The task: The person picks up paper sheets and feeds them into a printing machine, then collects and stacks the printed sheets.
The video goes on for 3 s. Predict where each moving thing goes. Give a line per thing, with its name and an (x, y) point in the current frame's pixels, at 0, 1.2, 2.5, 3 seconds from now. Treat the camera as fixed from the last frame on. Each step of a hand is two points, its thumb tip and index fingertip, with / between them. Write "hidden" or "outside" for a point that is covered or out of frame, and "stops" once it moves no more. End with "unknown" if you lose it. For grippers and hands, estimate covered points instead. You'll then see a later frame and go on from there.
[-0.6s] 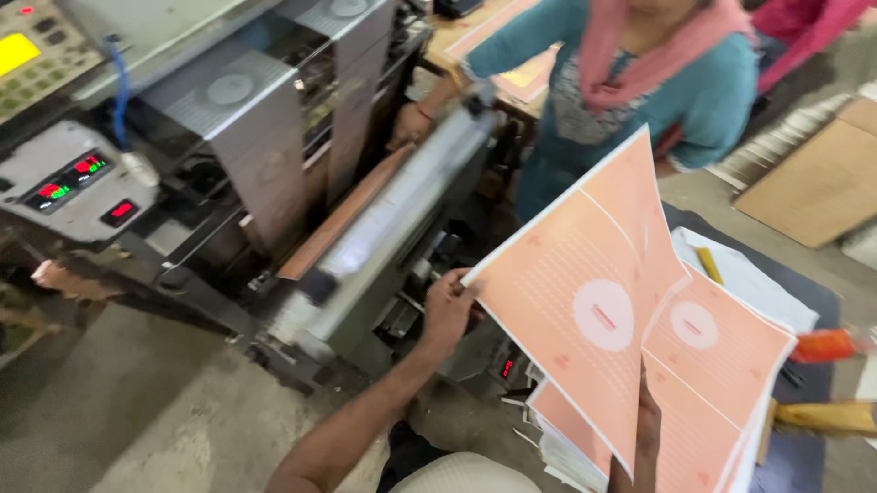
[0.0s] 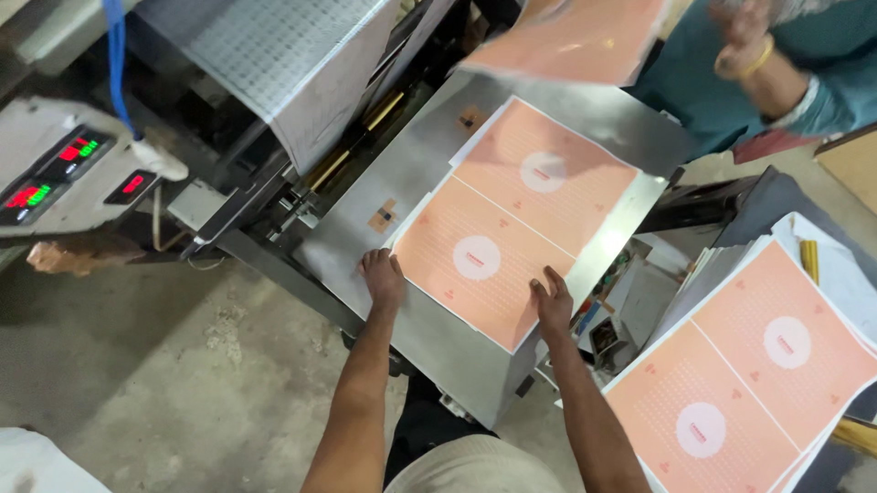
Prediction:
peach printed paper sheet: (513, 219) hidden (445, 129) hidden
peach printed paper sheet: (743, 383) (771, 424) (544, 251) (492, 211)
left hand: (396, 256)/(392, 251) (608, 425)/(594, 395) (418, 282)/(411, 277) (374, 249)/(362, 249)
right hand: (534, 280)/(546, 266) outside (572, 321)/(583, 308) (570, 295)/(577, 284)

